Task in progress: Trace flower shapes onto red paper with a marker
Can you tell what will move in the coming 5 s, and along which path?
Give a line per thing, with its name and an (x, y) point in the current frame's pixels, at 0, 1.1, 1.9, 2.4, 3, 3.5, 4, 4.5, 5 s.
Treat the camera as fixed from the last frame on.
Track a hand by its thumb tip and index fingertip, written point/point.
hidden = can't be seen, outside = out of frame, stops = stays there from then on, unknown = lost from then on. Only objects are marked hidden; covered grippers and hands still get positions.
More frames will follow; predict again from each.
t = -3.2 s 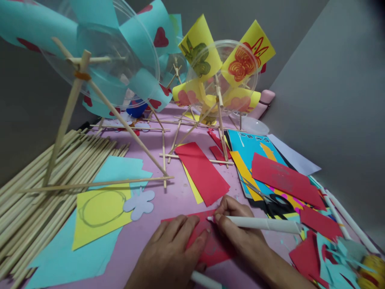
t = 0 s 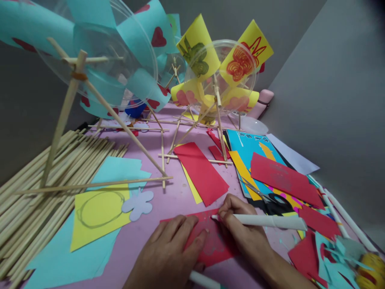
white marker with pink tip: (260, 221) (262, 220) (257, 226) (255, 226) (255, 227) (255, 226) (258, 225) (263, 221) (261, 218)
right hand: (222, 213)/(225, 221) (224, 212)/(228, 221) (218, 218)/(221, 226) (217, 219)/(220, 225) (216, 218)/(220, 225) (217, 218)/(220, 226) (219, 214)/(223, 223) (224, 212)/(229, 222) (224, 212)/(229, 221)

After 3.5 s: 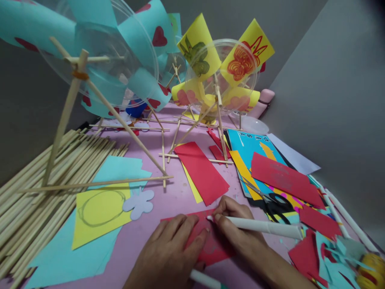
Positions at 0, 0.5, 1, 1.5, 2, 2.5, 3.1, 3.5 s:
white marker with pink tip: (255, 226) (259, 224) (264, 220) (262, 218) (263, 214) (276, 238) (241, 270) (226, 268)
white marker with green tip: (202, 278) (202, 278) (201, 279) (201, 277) (197, 266) (193, 259) outside outside
left hand: (198, 250)/(206, 232) (197, 251)/(206, 233) (195, 250)/(206, 233) (196, 251)/(203, 233) (193, 243)/(199, 240) (191, 246)/(200, 239) outside outside
right hand: (217, 217)/(220, 225) (220, 214)/(223, 222) (225, 211)/(230, 221) (224, 212)/(229, 220) (226, 207)/(230, 215) (239, 199)/(233, 197) outside/(233, 270) outside

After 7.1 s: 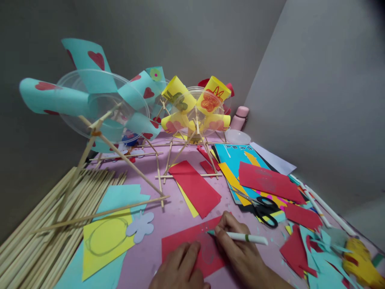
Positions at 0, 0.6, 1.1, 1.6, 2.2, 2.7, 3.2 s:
white marker with pink tip: hidden hidden (181, 256) (176, 238) (186, 272) (176, 283) outside
white marker with green tip: (239, 237) (251, 228) (254, 228) (277, 235) outside (231, 263) (259, 277)
red paper rectangle with drawing: (199, 248) (199, 248) (199, 248) (206, 250) (215, 249) (210, 250) (215, 247)
right hand: (217, 228)/(220, 243) (228, 213)/(231, 230) (232, 212)/(235, 228) (258, 206)/(246, 216) (245, 261)/(241, 267) outside/(216, 288) (241, 268)/(236, 262)

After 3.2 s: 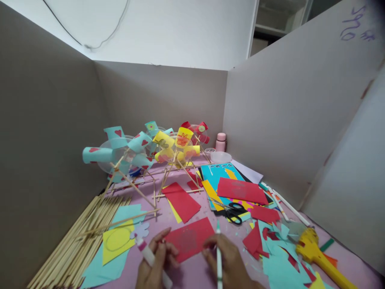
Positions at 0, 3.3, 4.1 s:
white marker with pink tip: (153, 262) hidden (164, 239)
white marker with green tip: (219, 258) (193, 206) (196, 203)
red paper rectangle with drawing: (189, 239) (241, 194) (241, 194)
right hand: (206, 252)/(205, 251) (188, 213)/(192, 201) (193, 200)/(195, 202)

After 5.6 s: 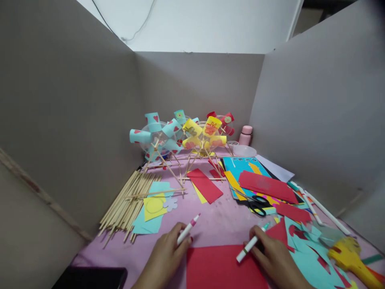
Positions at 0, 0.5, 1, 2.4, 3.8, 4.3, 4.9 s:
white marker with pink tip: (186, 230) (171, 198) (169, 198) (215, 251) (176, 207) stops
white marker with green tip: (251, 243) (250, 253) (251, 253) (241, 281) (243, 280) outside outside
pale lavender butterfly-shaped paper template: (170, 204) (173, 201) (176, 201) (223, 271) (224, 261) (225, 263) (229, 264)
left hand: (188, 237)/(188, 241) (170, 208)/(165, 205) (172, 205)/(170, 204) (215, 258)/(216, 265) outside/(226, 276) outside/(226, 280) outside/(230, 280)
right hand: (250, 244)/(250, 246) (244, 247)/(248, 255) (247, 244)/(251, 253) (231, 288)/(221, 272) (239, 284)/(227, 277) outside/(231, 269) outside

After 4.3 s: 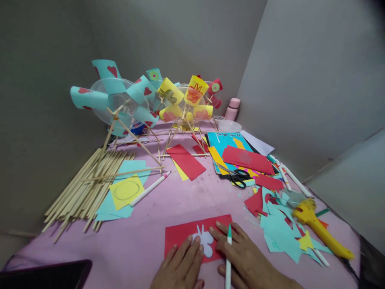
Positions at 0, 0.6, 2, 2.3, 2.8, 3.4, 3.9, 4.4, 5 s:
white marker with green tip: (229, 258) (234, 269) (231, 270) (231, 270) (231, 271) (232, 270) (232, 269) (225, 264) (223, 263)
left hand: (197, 270)/(203, 252) (204, 277)/(208, 252) (198, 249)/(201, 232) (190, 246)/(191, 242) (194, 247)/(195, 242) (202, 255)/(204, 236) (212, 274)/(209, 250) stops
right hand: (223, 258)/(209, 242) (228, 281)/(216, 265) (220, 273)/(219, 268) (222, 271)/(218, 267) (223, 272)/(219, 269) (223, 272)/(220, 270) (223, 271)/(219, 268) (217, 274)/(203, 250) (213, 265)/(201, 238)

